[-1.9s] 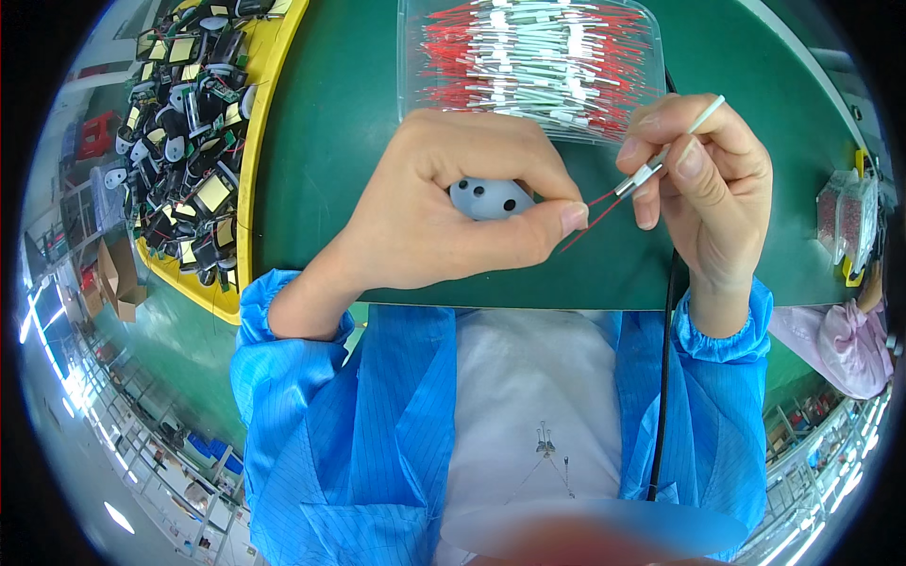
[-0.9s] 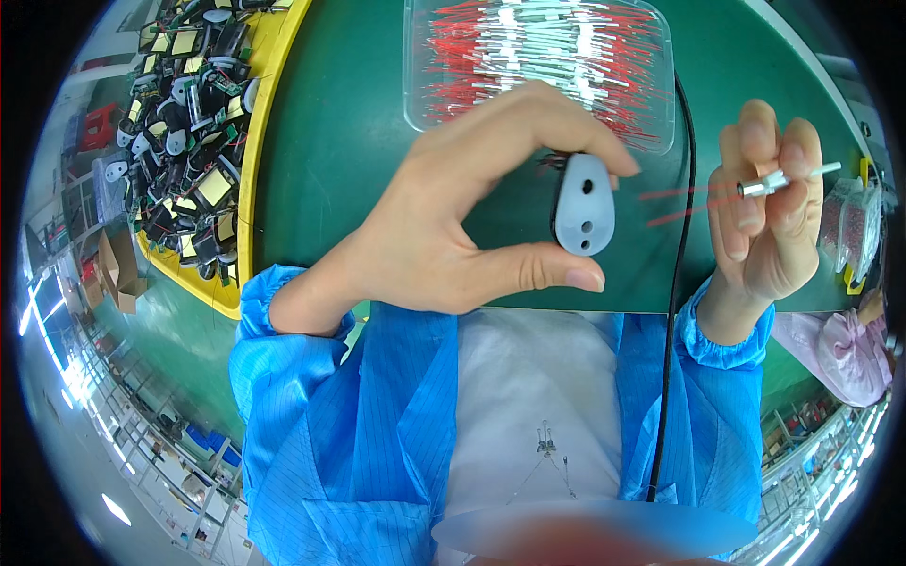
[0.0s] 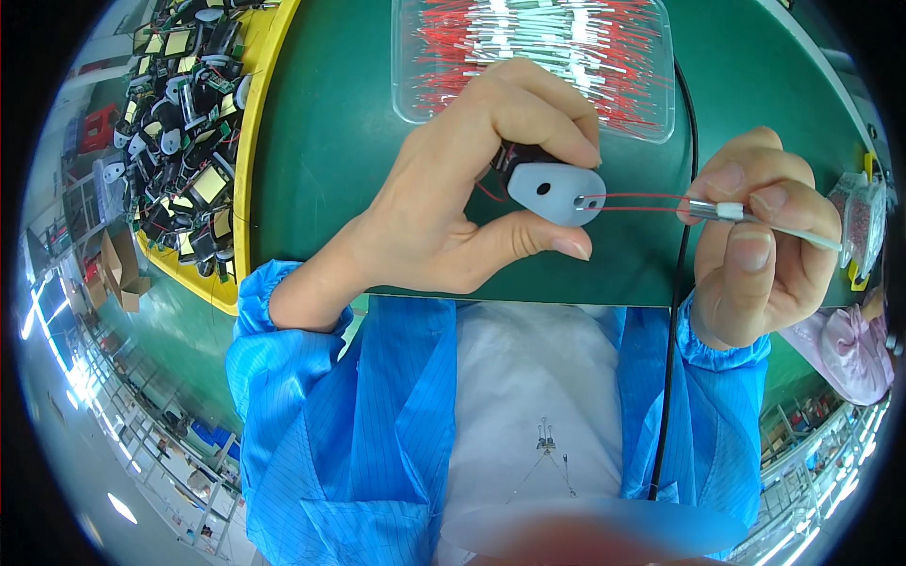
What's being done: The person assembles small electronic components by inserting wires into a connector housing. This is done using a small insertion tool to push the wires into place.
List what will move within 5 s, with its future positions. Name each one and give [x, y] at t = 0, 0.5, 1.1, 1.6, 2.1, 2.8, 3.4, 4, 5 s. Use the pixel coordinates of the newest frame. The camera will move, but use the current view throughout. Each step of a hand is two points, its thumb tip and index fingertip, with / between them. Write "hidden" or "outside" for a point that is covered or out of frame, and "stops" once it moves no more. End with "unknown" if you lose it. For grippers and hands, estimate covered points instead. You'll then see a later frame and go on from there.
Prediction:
black housing with gray cap: [552, 190] [546, 181] [541, 165] [545, 173] [555, 183] [548, 193] [555, 168] [561, 146] hidden
white stem with metal sleeve and red wires: [719, 211] [682, 239] [664, 245] [652, 237] [614, 192] [597, 204] [603, 170] [610, 142] hidden
left hand: [580, 284]/[579, 148] [578, 275]/[576, 138] [576, 259]/[568, 124] [572, 255]/[573, 130] [577, 256]/[580, 143] [587, 252]/[568, 151] [594, 231]/[571, 141] [582, 191]/[572, 73] [171, 105]/[160, 109]
right hand: [746, 249]/[756, 190] [689, 272]/[725, 235] [663, 276]/[710, 255] [653, 265]/[694, 245] [626, 199]/[642, 164] [591, 210]/[611, 187] [587, 185]/[613, 140] [582, 187]/[605, 108] unknown

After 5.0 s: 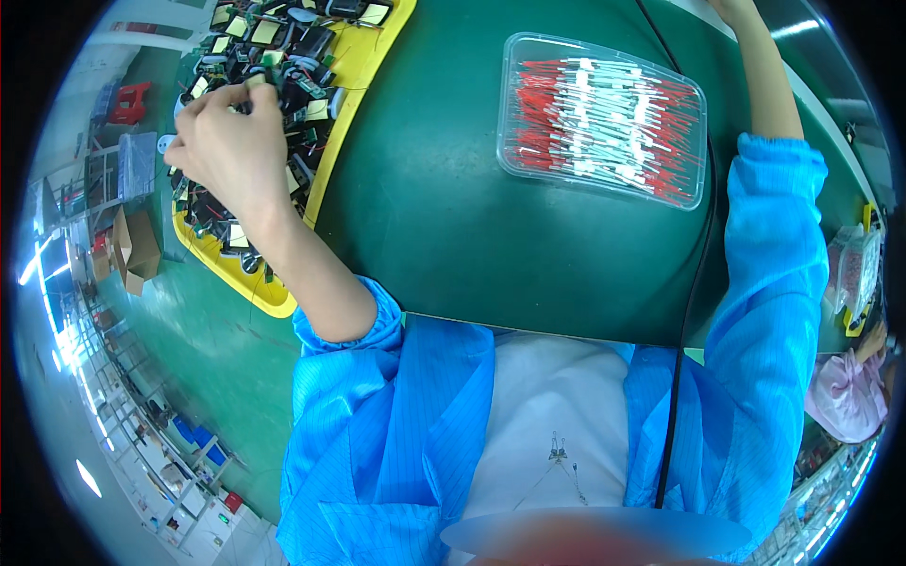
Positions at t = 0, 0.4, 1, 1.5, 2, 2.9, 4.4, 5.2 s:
black housing with gray cap: [251, 99] [458, 34] [523, 83] [513, 93] [563, 124] [581, 258] [579, 233] [621, 240]
white stem with metal sleeve and red wires: hidden hidden hidden hidden [712, 154] [668, 246] [774, 235] [731, 264]
left hand: [256, 89]/[240, 90] [440, 45]/[435, 11] [503, 71]/[508, 22] [537, 104]/[545, 44] [559, 104]/[604, 87] [628, 269]/[627, 265] [613, 263]/[620, 238] [630, 290]/[648, 210]
right hand: outside [659, 128]/[662, 116] [643, 154]/[649, 146] [640, 153]/[641, 143] [724, 139]/[692, 109] [705, 224]/[675, 195] [791, 251]/[775, 205] [744, 296]/[756, 245]

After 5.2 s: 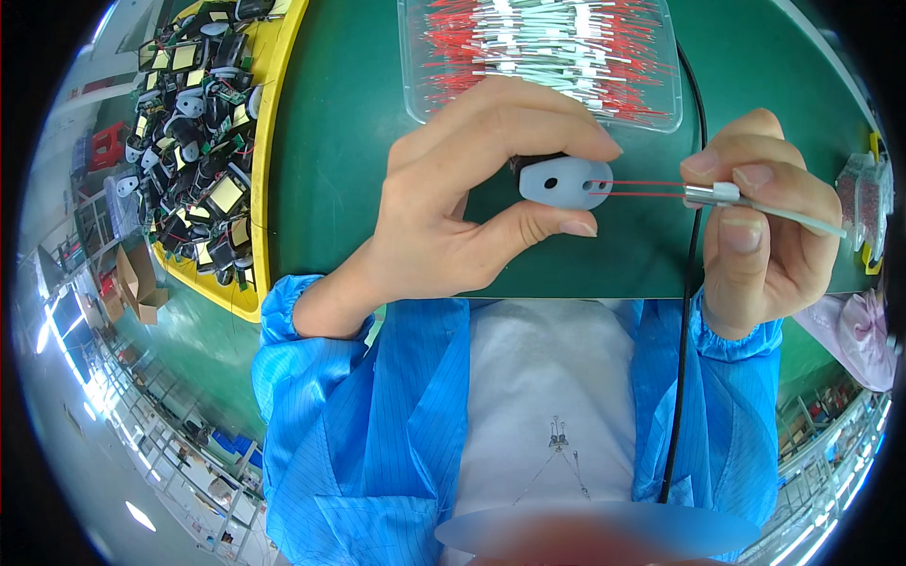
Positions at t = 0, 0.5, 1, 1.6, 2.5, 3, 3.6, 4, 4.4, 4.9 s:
black housing with gray cap: [562, 180] [561, 177] [562, 175] [562, 173] [557, 168] [546, 175] [555, 158] [560, 155] [561, 145] hidden
white stem with metal sleeve and red wires: [715, 194] [692, 218] [686, 223] [682, 221] [615, 175] [598, 181] [601, 159] [601, 147] [603, 147] hidden
right hand: [740, 240]/[748, 162] [689, 255]/[720, 201] [689, 253]/[714, 210] [690, 246]/[714, 206] [622, 183]/[634, 149] [594, 193]/[607, 162] [610, 170]/[621, 131] [606, 154]/[618, 124] [566, 197]/[591, 111] unknown

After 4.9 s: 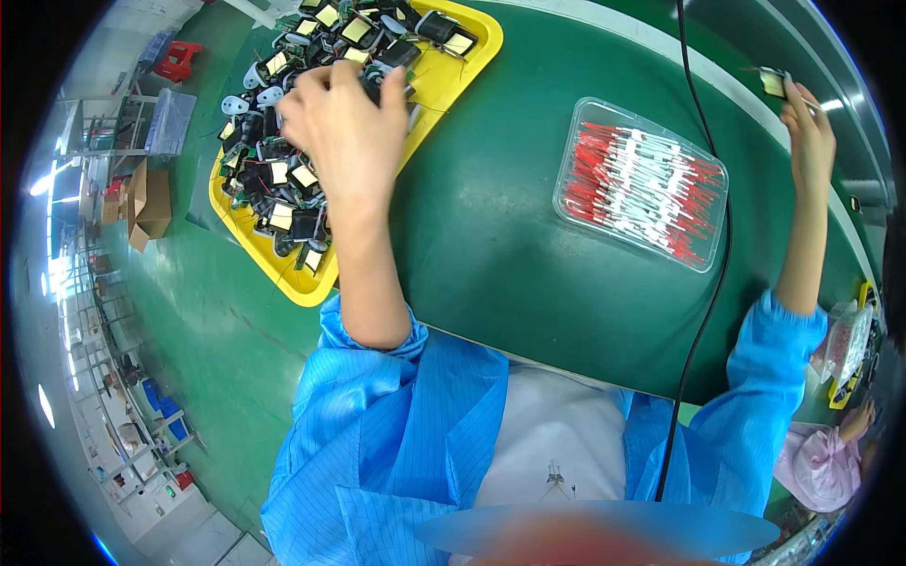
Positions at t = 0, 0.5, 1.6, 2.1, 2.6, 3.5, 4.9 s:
black housing with gray cap: hidden [349, 88] [591, 159] [627, 219] [618, 245] [635, 268] [626, 275]
white stem with metal sleeve and red wires: hidden hidden [715, 227] [726, 266] [723, 277] [678, 305] [668, 309]
left hand: [397, 78]/[359, 68] [377, 79]/[336, 74] [578, 165]/[569, 77] [627, 250]/[643, 183] [639, 274]/[647, 201] [650, 316]/[653, 225] [615, 303]/[657, 233]
right hand: [786, 87]/[785, 83] [779, 69]/[773, 76] [705, 234]/[710, 216] [751, 275]/[734, 238] [744, 285]/[727, 247] [661, 305]/[670, 290] [662, 307]/[664, 295]

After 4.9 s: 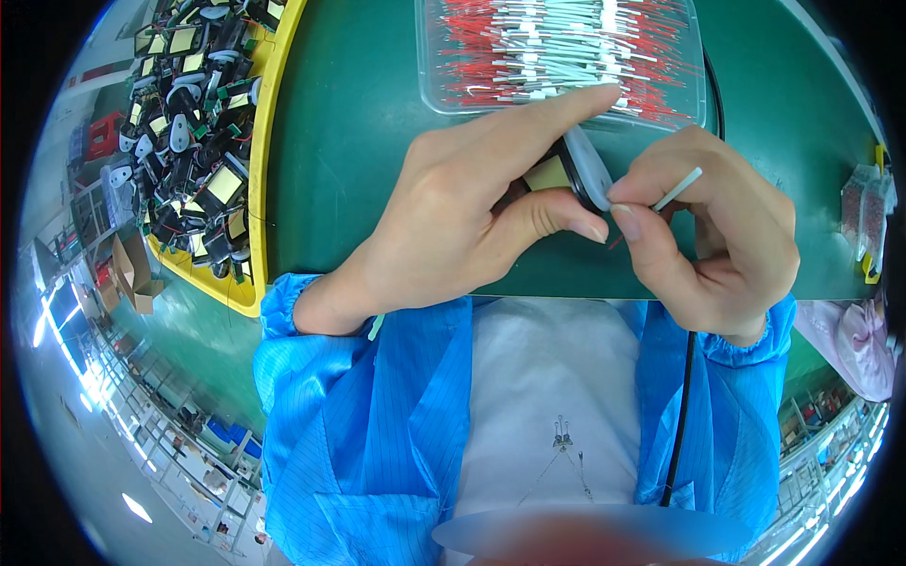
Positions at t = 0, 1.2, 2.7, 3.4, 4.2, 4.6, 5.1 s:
black housing with gray cap: [572, 170] [539, 192] [507, 215] [584, 222] [660, 169] [651, 197] [586, 152]
white stem with metal sleeve and red wires: [650, 211] [666, 195] [701, 164] [718, 127] [754, 89] [800, 123] [795, 166]
left hand: [570, 213]/[602, 95] [608, 233]/[598, 196] [603, 232]/[583, 219] [556, 260]/[608, 229] [658, 176]/[636, 145] [635, 186]/[652, 132] [601, 175]/[618, 104]
right hand: [641, 208]/[636, 191] [693, 165]/[654, 130] [754, 111]/[668, 91] [753, 103]/[701, 65] [777, 92]/[751, 58] [836, 158]/[815, 92] [817, 216]/[811, 142]

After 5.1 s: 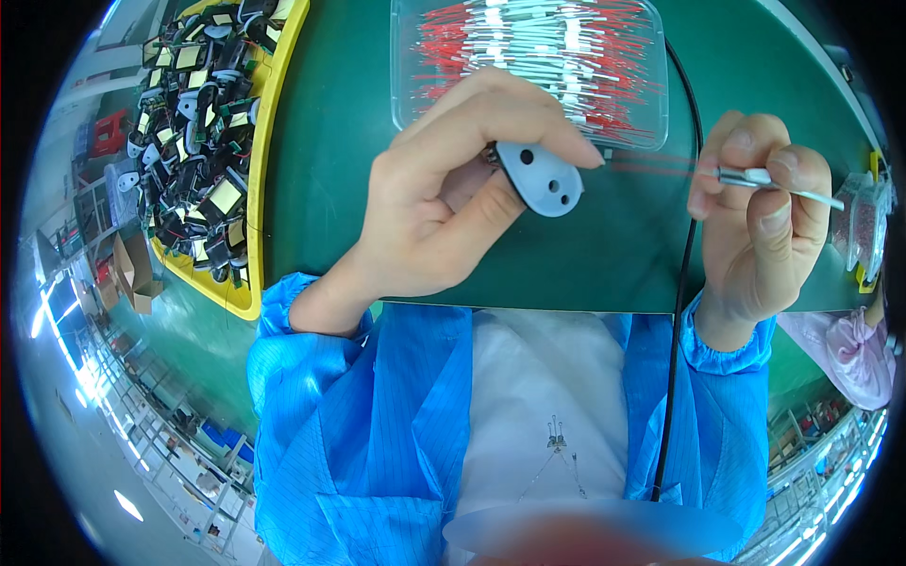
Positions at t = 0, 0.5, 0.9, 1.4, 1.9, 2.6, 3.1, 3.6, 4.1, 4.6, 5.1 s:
black housing with gray cap: [538, 177] [550, 179] [546, 179] [549, 178] [558, 173] [557, 180] [551, 172] [556, 156] [612, 120] hidden hidden
white stem with metal sleeve and red wires: [749, 178] [726, 217] [697, 232] [675, 239] [616, 181] [606, 192] [597, 178] [602, 157] [670, 125] hidden hidden
black housing with gray cap: hidden hidden hidden hidden hidden hidden hidden hidden hidden [244, 115] [212, 82]
left hand: [552, 198]/[570, 130] [575, 278]/[582, 138] [574, 280]/[581, 142] [573, 270]/[579, 139] [583, 261]/[583, 140] [577, 250]/[574, 145] [580, 235]/[569, 133] [581, 199]/[562, 123] [539, 138]/[459, 15] [253, 128]/[257, 84] [249, 45]/[226, 41]
right hand: [774, 227]/[765, 152] [752, 259]/[768, 191] [711, 277]/[743, 220] [672, 269]/[706, 240] [632, 205]/[650, 168] [619, 198]/[627, 168] [603, 192]/[612, 162] [604, 174]/[616, 146] [667, 133]/[677, 105] unknown

